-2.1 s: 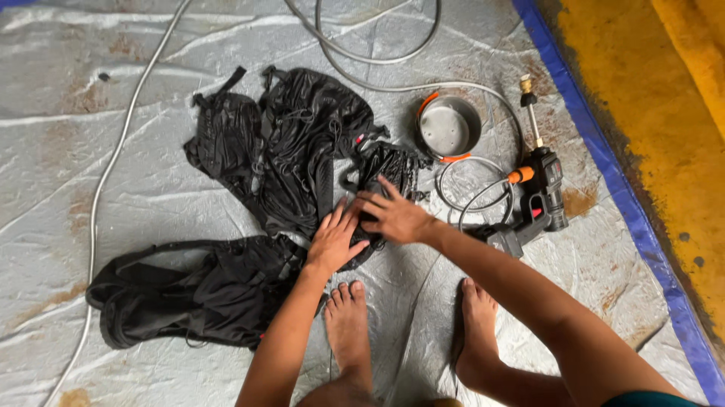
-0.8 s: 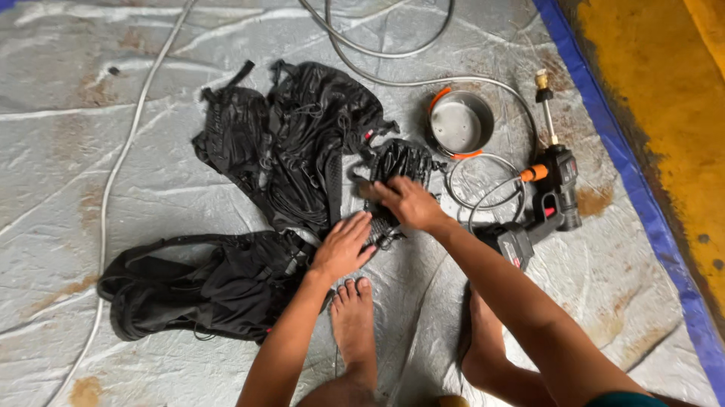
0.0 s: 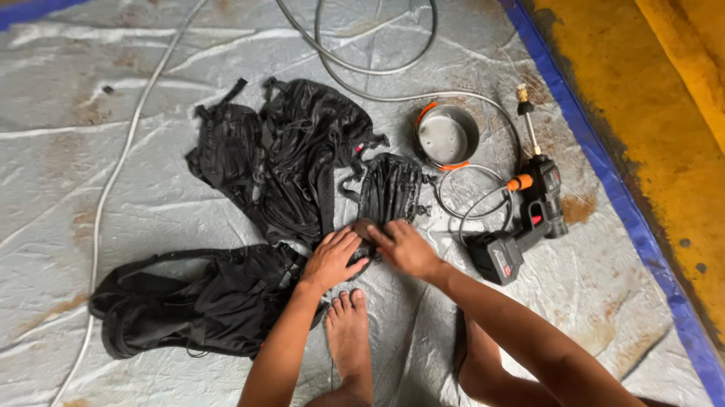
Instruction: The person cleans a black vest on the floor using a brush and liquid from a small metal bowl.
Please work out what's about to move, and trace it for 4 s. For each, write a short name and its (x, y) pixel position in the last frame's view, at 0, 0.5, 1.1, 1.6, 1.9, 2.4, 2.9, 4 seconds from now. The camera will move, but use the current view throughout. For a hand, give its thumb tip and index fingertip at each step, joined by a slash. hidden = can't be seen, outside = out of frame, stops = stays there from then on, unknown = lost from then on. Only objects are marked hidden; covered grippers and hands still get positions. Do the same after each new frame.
brown wooden scrub brush: (372, 232) (384, 226) (410, 177) (434, 130) (428, 142) (377, 205) (398, 164) (384, 213)
left hand: (365, 260)/(360, 239) (367, 259)/(361, 238) (368, 256)/(367, 227) (388, 233)/(384, 187) (383, 233)/(367, 191) (368, 245)/(369, 226) (372, 247)/(361, 237) (377, 229)/(361, 228)
right hand: (378, 248)/(369, 228) (384, 247)/(380, 228) (407, 188)/(406, 162) (435, 145)/(447, 126) (424, 159)/(434, 136) (384, 222)/(373, 200) (398, 177)/(397, 154) (392, 228)/(378, 214)

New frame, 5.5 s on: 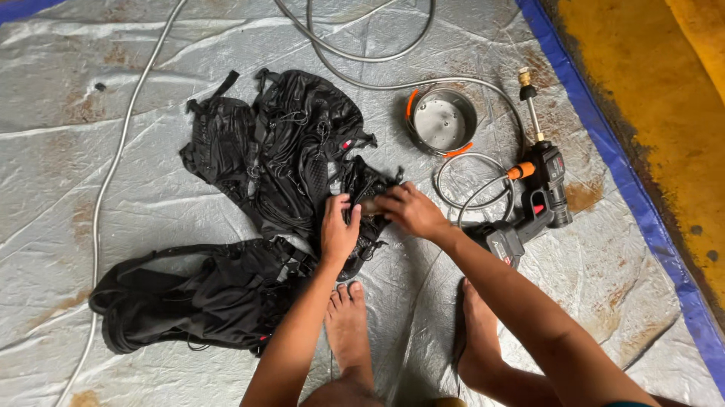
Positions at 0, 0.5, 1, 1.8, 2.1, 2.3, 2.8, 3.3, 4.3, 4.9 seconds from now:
brown wooden scrub brush: (374, 206) (390, 185) (384, 196) (391, 179) (388, 178) (384, 209) (385, 211) (381, 199) (422, 187) (411, 174)
left hand: (357, 206)/(350, 198) (363, 195)/(357, 200) (370, 194)/(367, 195) (367, 199)/(363, 198) (365, 199)/(360, 200) (364, 202)/(360, 202) (365, 202)/(360, 202) (362, 204)/(358, 204) (372, 236)/(364, 203) (379, 214)/(379, 185)
right hand: (384, 216)/(374, 202) (397, 198)/(390, 179) (378, 209)/(372, 195) (393, 192)/(390, 170) (394, 192)/(391, 167) (389, 220)/(379, 200) (385, 227)/(379, 209) (389, 212)/(391, 190) (415, 203)/(433, 187) (397, 189)/(405, 178)

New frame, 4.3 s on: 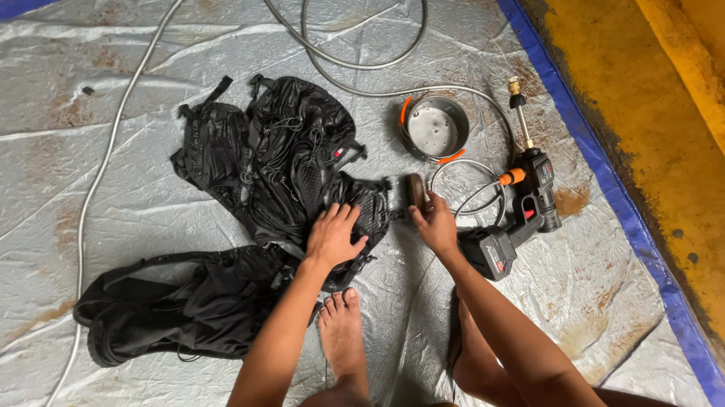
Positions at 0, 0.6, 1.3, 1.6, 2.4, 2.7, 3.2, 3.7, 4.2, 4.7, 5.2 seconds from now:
brown wooden scrub brush: (416, 192) (404, 180) (381, 193) (382, 191) (391, 190) (393, 192) (377, 198) (370, 195) (375, 202) (380, 203) (397, 191)
left hand: (366, 241)/(358, 209) (373, 220)/(373, 190) (368, 230)/(373, 204) (371, 230)/(372, 204) (369, 228)/(372, 204) (373, 232)/(369, 208) stops
right hand: (409, 209)/(426, 192) (390, 195)/(398, 183) (383, 214)/(385, 190) (384, 213)/(381, 187) (394, 211)/(390, 186) (394, 212)/(391, 187) (380, 220)/(372, 198) (376, 215)/(369, 196) (385, 223)/(373, 204) (388, 224)/(377, 204) (401, 214)/(393, 194)

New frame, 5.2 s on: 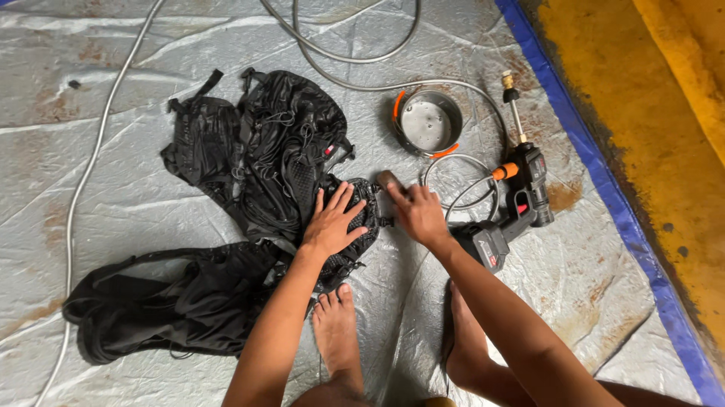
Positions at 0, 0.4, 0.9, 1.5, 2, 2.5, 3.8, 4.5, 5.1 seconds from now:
brown wooden scrub brush: (392, 185) (401, 173) (411, 184) (390, 187) (373, 190) (367, 179) (385, 191) (386, 185) (380, 174)
left hand: (368, 230)/(364, 203) (369, 229)/(365, 202) (363, 224)/(360, 193) (361, 226)/(363, 195) (360, 227)/(362, 195) (359, 227)/(362, 194) (358, 228)/(362, 195) (355, 225)/(356, 195) (319, 175)/(318, 156)
right hand: (395, 208)/(388, 188) (389, 192)/(383, 179) (366, 213)/(365, 197) (387, 206)/(394, 185) (372, 209)/(376, 188) (369, 198)/(370, 175) (390, 210)/(390, 189) (387, 202)/(387, 182) (379, 186)/(382, 171)

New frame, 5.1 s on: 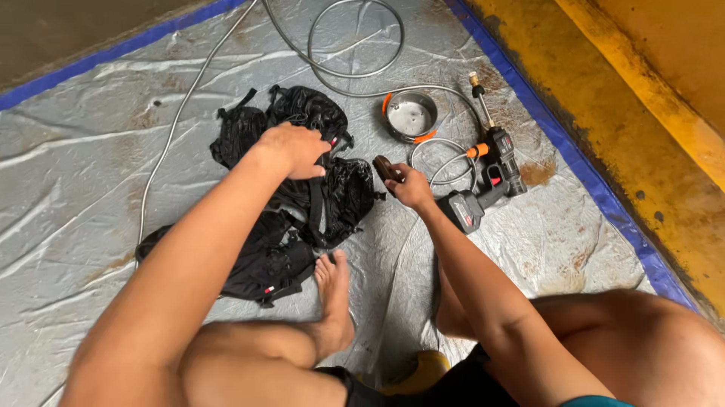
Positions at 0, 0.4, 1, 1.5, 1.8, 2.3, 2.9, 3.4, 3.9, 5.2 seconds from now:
brown wooden scrub brush: (387, 171) (390, 172) (385, 168) (381, 171) (415, 195) (382, 185) (386, 207) (381, 211) (384, 217) (382, 224)
left hand: (324, 172)/(324, 153) (377, 198)/(371, 177) (380, 218)/(379, 187) (375, 217)/(377, 192) (388, 195)/(384, 187) (375, 232)/(369, 205) (374, 229)/(359, 182) (373, 227)/(359, 182) (374, 228)/(360, 183) (372, 242)/(363, 203)
right hand: (386, 182)/(389, 167) (389, 184)/(397, 167) (386, 185)/(390, 164) (380, 187)/(383, 166) (413, 211)/(421, 191) (393, 200)/(385, 184) (409, 210)/(385, 204) (405, 214)/(380, 209) (405, 224)/(383, 219) (400, 238)/(379, 225)

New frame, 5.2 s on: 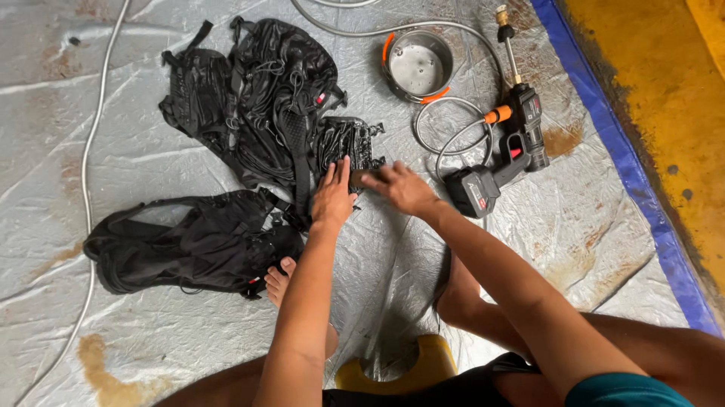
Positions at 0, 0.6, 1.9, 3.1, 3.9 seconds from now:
brown wooden scrub brush: (365, 179) (377, 157) (408, 151) (368, 165) (369, 147)
left hand: (356, 196)/(346, 157) (354, 195)/(344, 158) (361, 196)/(347, 163) (359, 175)/(357, 167) (359, 173)/(360, 164)
right hand: (382, 191)/(362, 180) (380, 178)/(374, 152) (399, 168)/(409, 143) (365, 182)/(367, 156) (364, 167)/(367, 140)

